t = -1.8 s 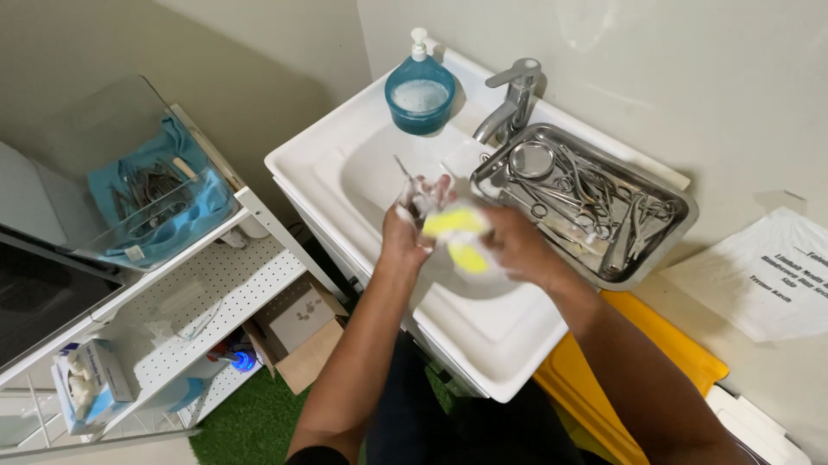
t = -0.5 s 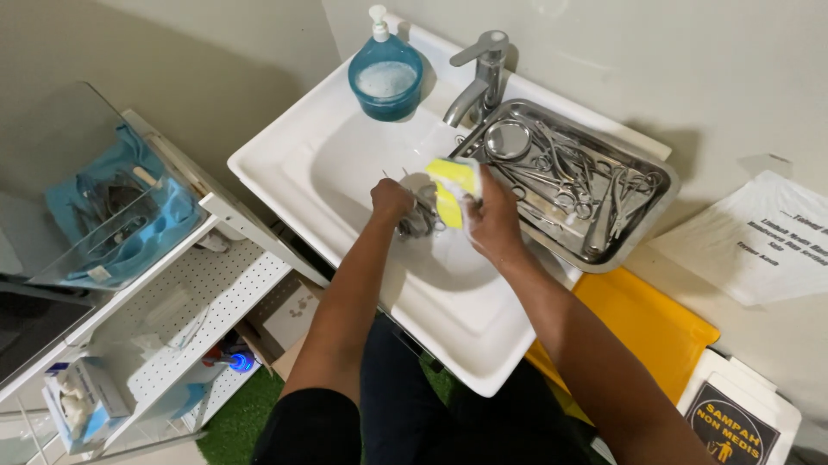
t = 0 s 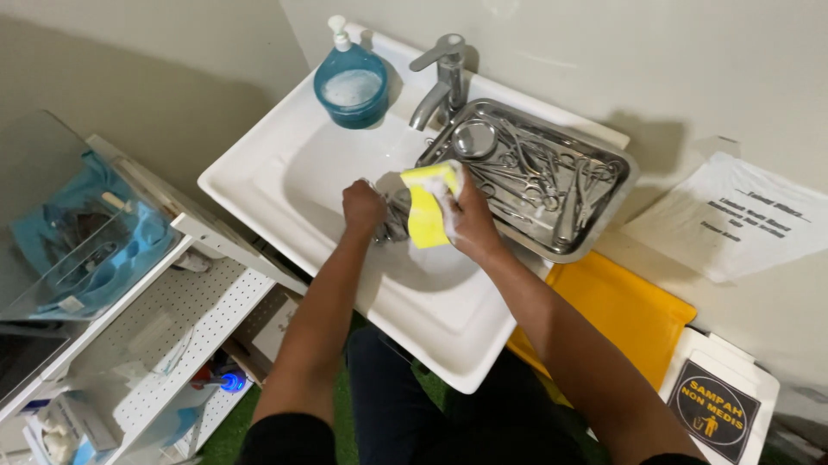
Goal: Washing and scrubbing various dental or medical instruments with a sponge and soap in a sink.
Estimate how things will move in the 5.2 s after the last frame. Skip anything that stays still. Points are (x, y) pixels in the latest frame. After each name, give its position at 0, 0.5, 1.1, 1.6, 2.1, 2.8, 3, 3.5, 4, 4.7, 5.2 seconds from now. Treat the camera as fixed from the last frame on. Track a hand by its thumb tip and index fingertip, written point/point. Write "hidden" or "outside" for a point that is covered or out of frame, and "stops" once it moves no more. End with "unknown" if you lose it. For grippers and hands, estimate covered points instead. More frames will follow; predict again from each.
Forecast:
yellow and green sponge: (431, 203) (583, 106) (598, 116) (516, 157) (406, 120) (377, 129) (392, 134) (393, 123) (364, 190) (392, 146) (369, 248)
straight steel dental elevator: (568, 211) (568, 211) (567, 204) (455, 171) (374, 198) (378, 209) (368, 200) (359, 209) (371, 215) (373, 198) (355, 202)
left hand: (380, 198)/(371, 195) (553, 207)/(535, 211) (552, 220)/(543, 218) (462, 202)/(466, 181) (391, 227)/(392, 198) (395, 236)/(386, 212) (386, 230)/(379, 206) (393, 231)/(393, 208) (335, 198)/(381, 182) (378, 198)/(378, 171) (317, 207)/(364, 177)
right hand: (440, 192)/(445, 166) (604, 98)/(601, 90) (626, 109)/(617, 93) (511, 150)/(534, 115) (410, 135)/(410, 94) (394, 147)/(385, 142) (416, 146)/(411, 154) (425, 152)/(397, 122) (395, 208)/(370, 187) (415, 162)/(396, 131) (394, 251)/(362, 238)

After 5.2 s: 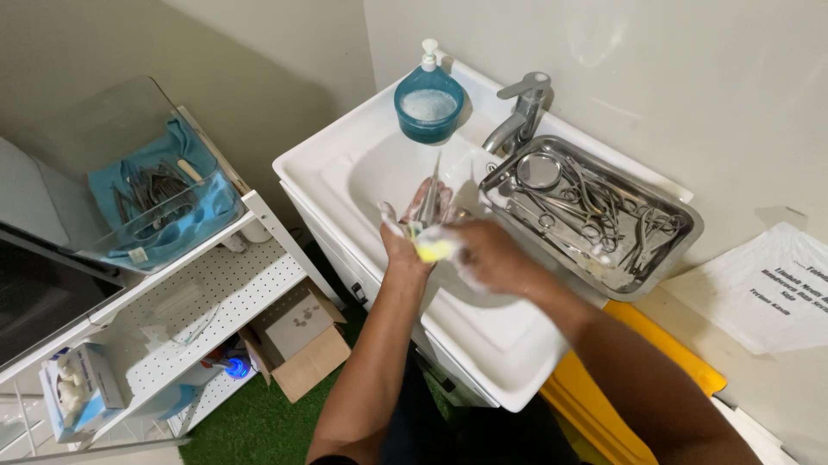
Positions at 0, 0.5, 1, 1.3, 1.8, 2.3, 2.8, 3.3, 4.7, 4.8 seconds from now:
yellow and green sponge: (435, 245) (418, 240) (437, 185) (427, 244) (455, 169) (454, 241) (460, 217) (463, 226) (531, 211) (545, 189)
straight steel dental elevator: (428, 201) (417, 204) (436, 220) (408, 208) (432, 204) (411, 212) (425, 204) hidden (461, 218) (460, 216)
left hand: (382, 201)/(432, 182) (385, 206)/(413, 183) (429, 200)/(439, 202) (400, 208)/(417, 195) (418, 200)/(438, 191) (403, 204)/(418, 192) (429, 198)/(443, 198) (428, 198)/(449, 201) (452, 244)/(450, 215) (455, 233)/(446, 211)
right hand: (458, 252)/(430, 235) (442, 255)/(422, 229) (459, 206)/(451, 177) (452, 254)/(433, 230) (476, 185)/(458, 157) (481, 251)/(457, 220) (472, 239)/(448, 240) (463, 254)/(457, 254) (585, 251)/(586, 216) (555, 199)/(568, 178)

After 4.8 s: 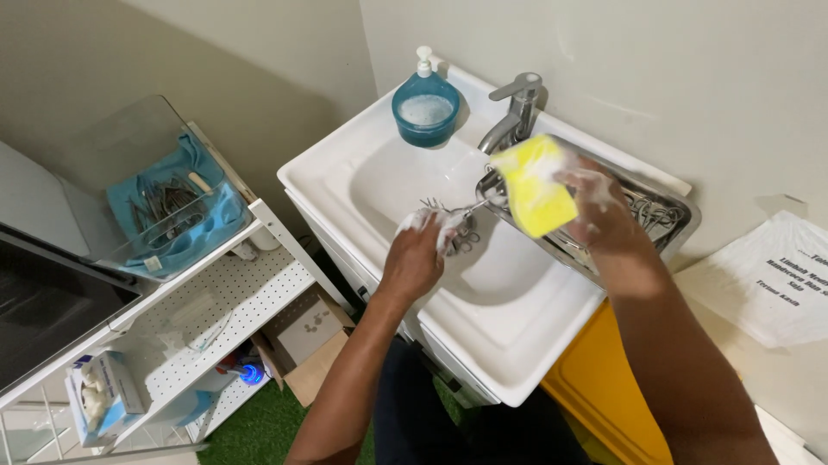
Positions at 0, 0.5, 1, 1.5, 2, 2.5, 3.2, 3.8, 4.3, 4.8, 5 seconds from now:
yellow and green sponge: (534, 186) (544, 159) (470, 196) (470, 197) (460, 203) (454, 207) (444, 204) (441, 204) (442, 218) (447, 223) (446, 228)
straight steel dental elevator: (454, 217) (443, 218) (432, 222) hidden hidden hidden hidden hidden hidden hidden hidden
steel dental forceps: (576, 185) (576, 185) (576, 185) (576, 185) (576, 185) (576, 185) (571, 176) (583, 174) (592, 147) (436, 191) (438, 198)
left hand: (449, 234)/(440, 212) (438, 244)/(428, 217) (430, 215)/(423, 223) (427, 226)/(424, 232) (432, 217)/(430, 208) (464, 229)/(437, 180) (440, 212)/(426, 189) (441, 212)/(425, 191) (431, 208)/(421, 189) (429, 214)/(433, 202) (431, 228)/(438, 207)
right hand: (545, 196)/(556, 175) (529, 178)/(517, 178) (491, 203)/(484, 173) (490, 210)/(483, 176) (473, 215)/(481, 180) (468, 222)/(473, 191) (576, 167)/(583, 163) (587, 169)/(592, 174) (608, 159)/(600, 145) (468, 212)/(454, 187) (451, 203)/(442, 193)

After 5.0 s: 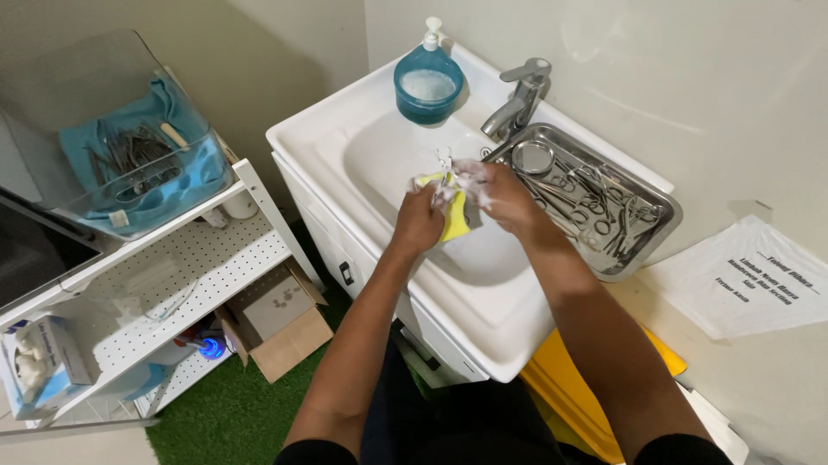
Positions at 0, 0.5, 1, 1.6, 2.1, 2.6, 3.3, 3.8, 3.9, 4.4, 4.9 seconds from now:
yellow and green sponge: (448, 208) (456, 208) (463, 160) (458, 168) (499, 75) (428, 175) (425, 160) (413, 75) (416, 78) (423, 78) (432, 79)
steel dental forceps: (446, 176) (447, 182) (440, 182) (441, 198) (401, 179) (372, 170) (373, 171) (379, 157) stops
left hand: (433, 207)/(441, 186) (429, 205)/(436, 182) (428, 201)/(441, 173) (434, 183)/(439, 178) (405, 188)/(403, 178) (382, 175)/(381, 173) (381, 174)/(385, 177) (390, 166)/(402, 169) stops
right hand: (457, 183)/(447, 172) (454, 207)/(457, 191) (464, 183)/(478, 147) (476, 188)/(474, 151) (506, 78)/(507, 70) (460, 155)/(446, 151) (419, 161)/(429, 149) (438, 67)/(424, 60) (436, 75)/(424, 77) (446, 84)/(431, 67) (433, 75)/(444, 65)

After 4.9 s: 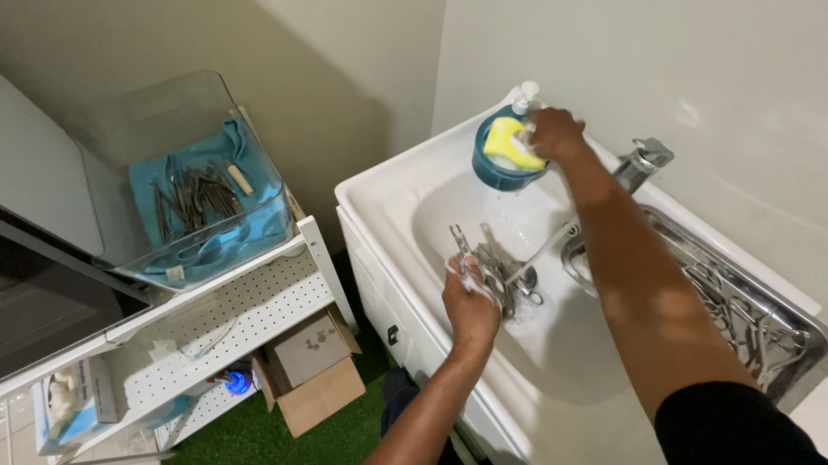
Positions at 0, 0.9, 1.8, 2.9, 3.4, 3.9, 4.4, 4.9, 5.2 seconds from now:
yellow and green sponge: (512, 145) (498, 138) (511, 144) (506, 139) (528, 237) (557, 220) (561, 254) (540, 276) (548, 255)
steel dental forceps: (468, 258) (469, 256) (467, 257) (465, 264) (499, 281) (509, 273) (498, 277) (498, 287) (501, 286)
chrome faucet lever: (652, 150) (652, 150) (640, 152) (634, 158) stops
left hand: (471, 257)/(482, 259) (473, 256)/(483, 257) (469, 256)/(475, 256) (468, 260)/(479, 262) (494, 266)/(506, 268) (509, 279)/(511, 277) (499, 275)/(507, 255) (504, 281)/(497, 242) (502, 280)/(505, 249)
right hand: (514, 140)/(526, 129) (511, 155)/(506, 131) (554, 148)/(547, 146) (522, 133)/(525, 113) (537, 241)/(539, 210) (552, 233)/(557, 208) (556, 247)/(564, 234) (535, 273)/(541, 247) (551, 270)/(557, 240)

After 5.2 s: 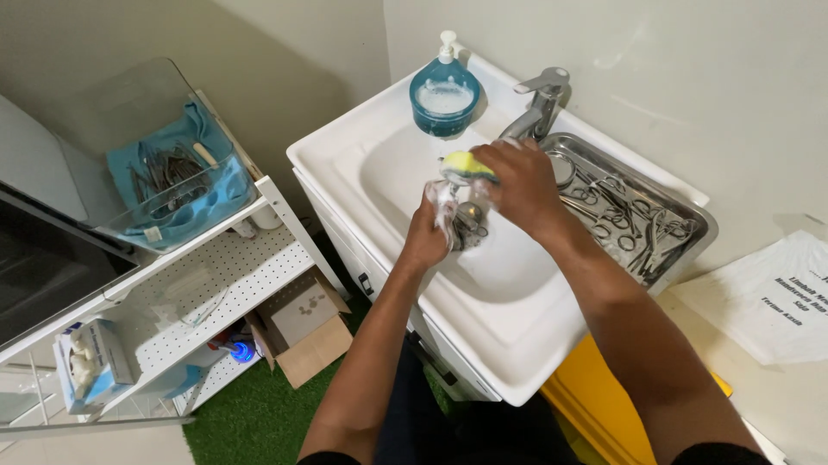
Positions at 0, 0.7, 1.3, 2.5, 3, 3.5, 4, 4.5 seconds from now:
yellow and green sponge: (468, 169) (467, 201) (462, 189) (475, 193) (479, 189) (478, 216) (471, 247) (442, 198)
steel dental forceps: (448, 213) (444, 194) (450, 202) (433, 208) (433, 207) (434, 205) (422, 204) (432, 223)
left hand: (447, 207)/(447, 180) (443, 217)/(443, 182) (447, 219)/(441, 183) (426, 195)/(434, 183) (421, 188)/(429, 183) (425, 182)/(441, 177) (402, 176)/(423, 171) (418, 180)/(443, 175)
right hand: (477, 185)/(475, 156) (493, 204)/(466, 186) (473, 202)/(465, 176) (457, 184)/(455, 178) (471, 193)/(467, 175) (498, 213)/(468, 194) (501, 247)/(474, 232) (457, 207)/(447, 184)

